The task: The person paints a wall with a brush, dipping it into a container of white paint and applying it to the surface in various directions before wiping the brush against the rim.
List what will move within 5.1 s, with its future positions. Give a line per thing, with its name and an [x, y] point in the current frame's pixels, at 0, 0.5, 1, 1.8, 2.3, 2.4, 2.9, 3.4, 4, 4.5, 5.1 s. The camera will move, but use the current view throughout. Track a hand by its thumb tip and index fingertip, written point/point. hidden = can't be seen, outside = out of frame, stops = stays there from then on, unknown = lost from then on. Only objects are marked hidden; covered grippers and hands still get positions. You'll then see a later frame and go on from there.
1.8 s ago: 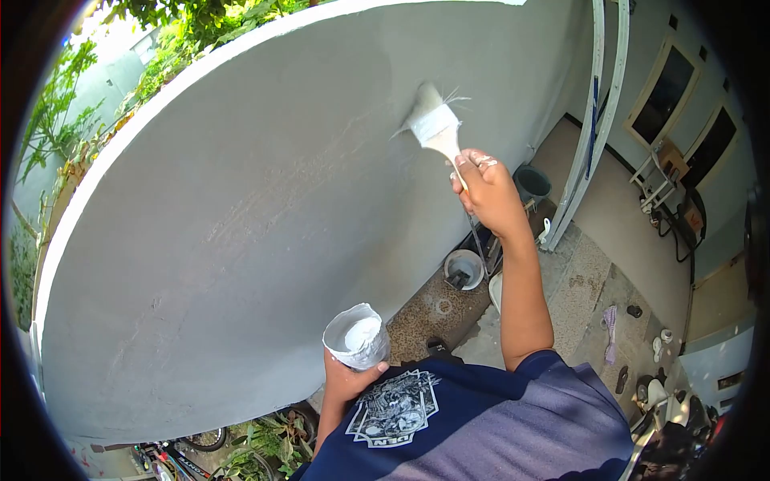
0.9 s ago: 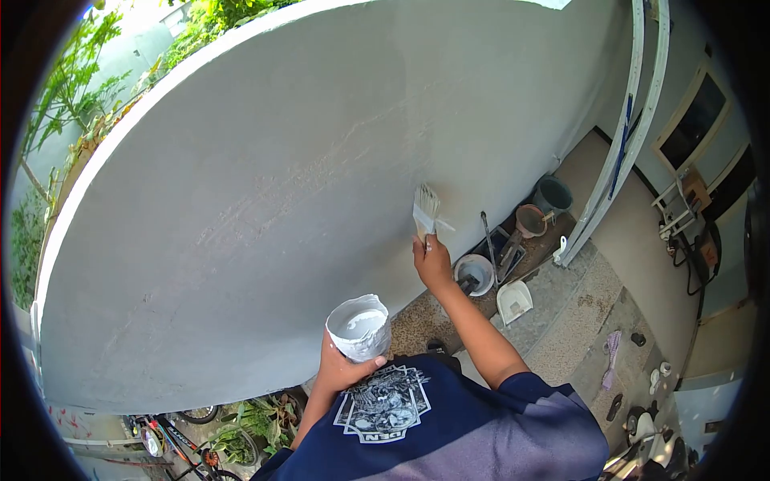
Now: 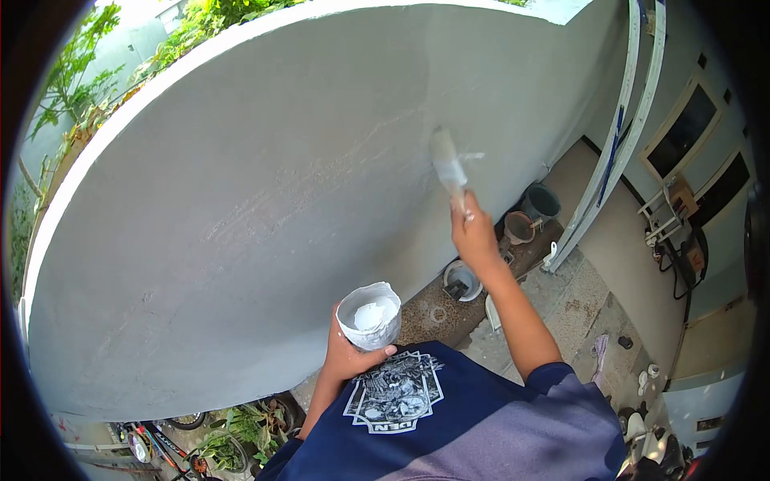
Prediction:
wide paintbrush with wooden handle: [451, 172] [453, 187] [456, 282] [460, 252] [471, 249] [476, 246] [495, 219] [431, 207] [441, 211] [437, 216] [477, 189]
plastic cup of white paint: [369, 316] [369, 313] [403, 286] [422, 262] [412, 261] [411, 260] [394, 282] [371, 291] [379, 294] [386, 298] [401, 300]
left hand: [395, 349]/[362, 295] [390, 347]/[355, 290] [418, 317]/[379, 263] [436, 290]/[400, 239] [435, 283]/[392, 236] [433, 283]/[390, 236] [416, 308]/[371, 263] [400, 313]/[352, 277] [406, 318]/[360, 277] [413, 321]/[366, 278] [427, 326]/[382, 282]
right hand: [454, 202]/[457, 200] [483, 212]/[476, 203] [517, 289]/[497, 269] [492, 274]/[492, 251] [510, 277]/[509, 250] [515, 276]/[516, 248] [514, 243]/[512, 253] [452, 241]/[449, 220] [460, 241]/[456, 225] [455, 241]/[449, 226] [485, 218]/[482, 204]

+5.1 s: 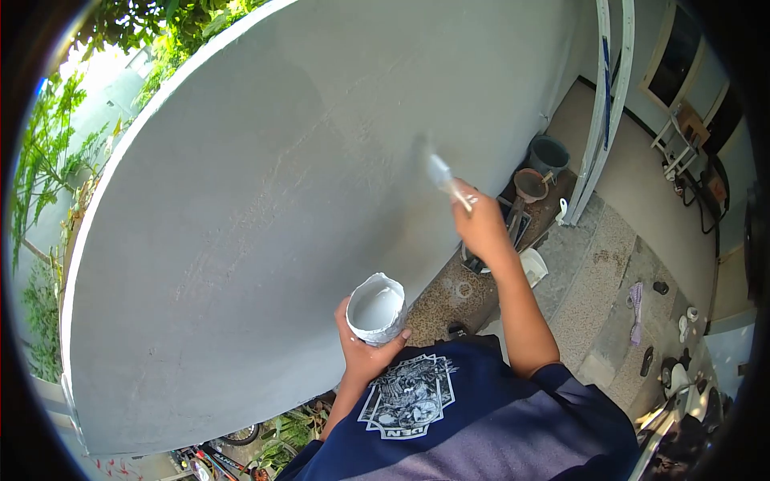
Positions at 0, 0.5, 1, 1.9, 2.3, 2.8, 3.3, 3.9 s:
wide paintbrush with wooden handle: [440, 172] [412, 175] [391, 190] [419, 248] [385, 152] [392, 115] [400, 219] [415, 249]
plastic cup of white paint: [377, 309] [389, 330] [383, 326] [379, 329] [363, 333] [345, 340] [353, 336] [350, 336]
left hand: [409, 332]/[355, 294] [418, 355]/[370, 310] [416, 345]/[362, 308] [413, 352]/[361, 311] [393, 359]/[346, 315] [372, 367]/[328, 322] [379, 364]/[335, 317] [382, 360]/[332, 322]
right hand: [455, 203]/[452, 187] [441, 195]/[437, 178] [420, 227]/[403, 197] [441, 263]/[428, 250] [417, 195]/[413, 172] [424, 166]/[421, 139] [426, 235]/[419, 222] [433, 253]/[426, 240]

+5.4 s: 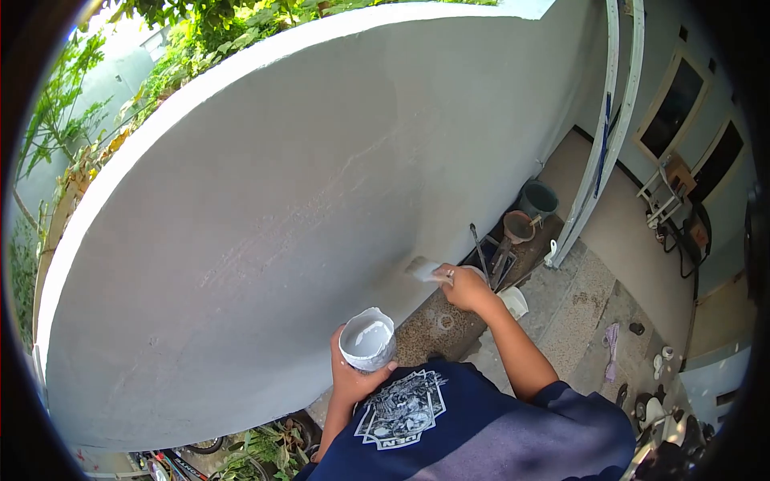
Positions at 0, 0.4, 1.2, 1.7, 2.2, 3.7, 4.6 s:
wide paintbrush with wooden handle: [426, 271] [454, 143] [462, 180] [425, 286] [419, 240] [525, 252] [506, 261]
plastic cup of white paint: [367, 340] [367, 336] [393, 320] [420, 312] [439, 307] [473, 276] [477, 280]
left hand: [397, 365]/[352, 325] [395, 362]/[351, 319] [422, 345]/[377, 304] [451, 332]/[401, 298] [469, 325]/[421, 295] [487, 298]/[451, 261] [496, 301]/[459, 258]
right hand: [443, 282]/[438, 264] [474, 187]/[478, 161] [473, 219]/[481, 196] [433, 294]/[431, 282] [434, 262]/[433, 247] [568, 237]/[566, 229] [545, 236]/[543, 233]

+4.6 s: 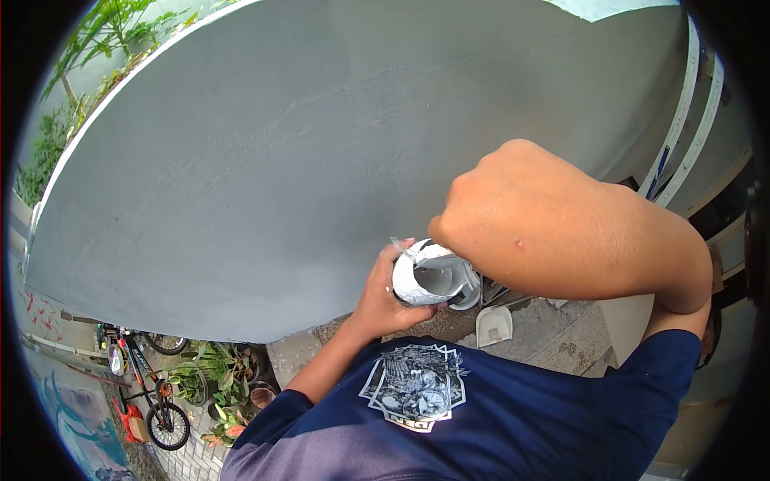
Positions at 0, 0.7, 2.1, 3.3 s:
wide paintbrush with wooden handle: [431, 254] [445, 247] [438, 259] [438, 257]
right hand: [495, 244]/[494, 240] [524, 234]/[525, 228] [501, 255]/[504, 256] [510, 257]/[507, 254]

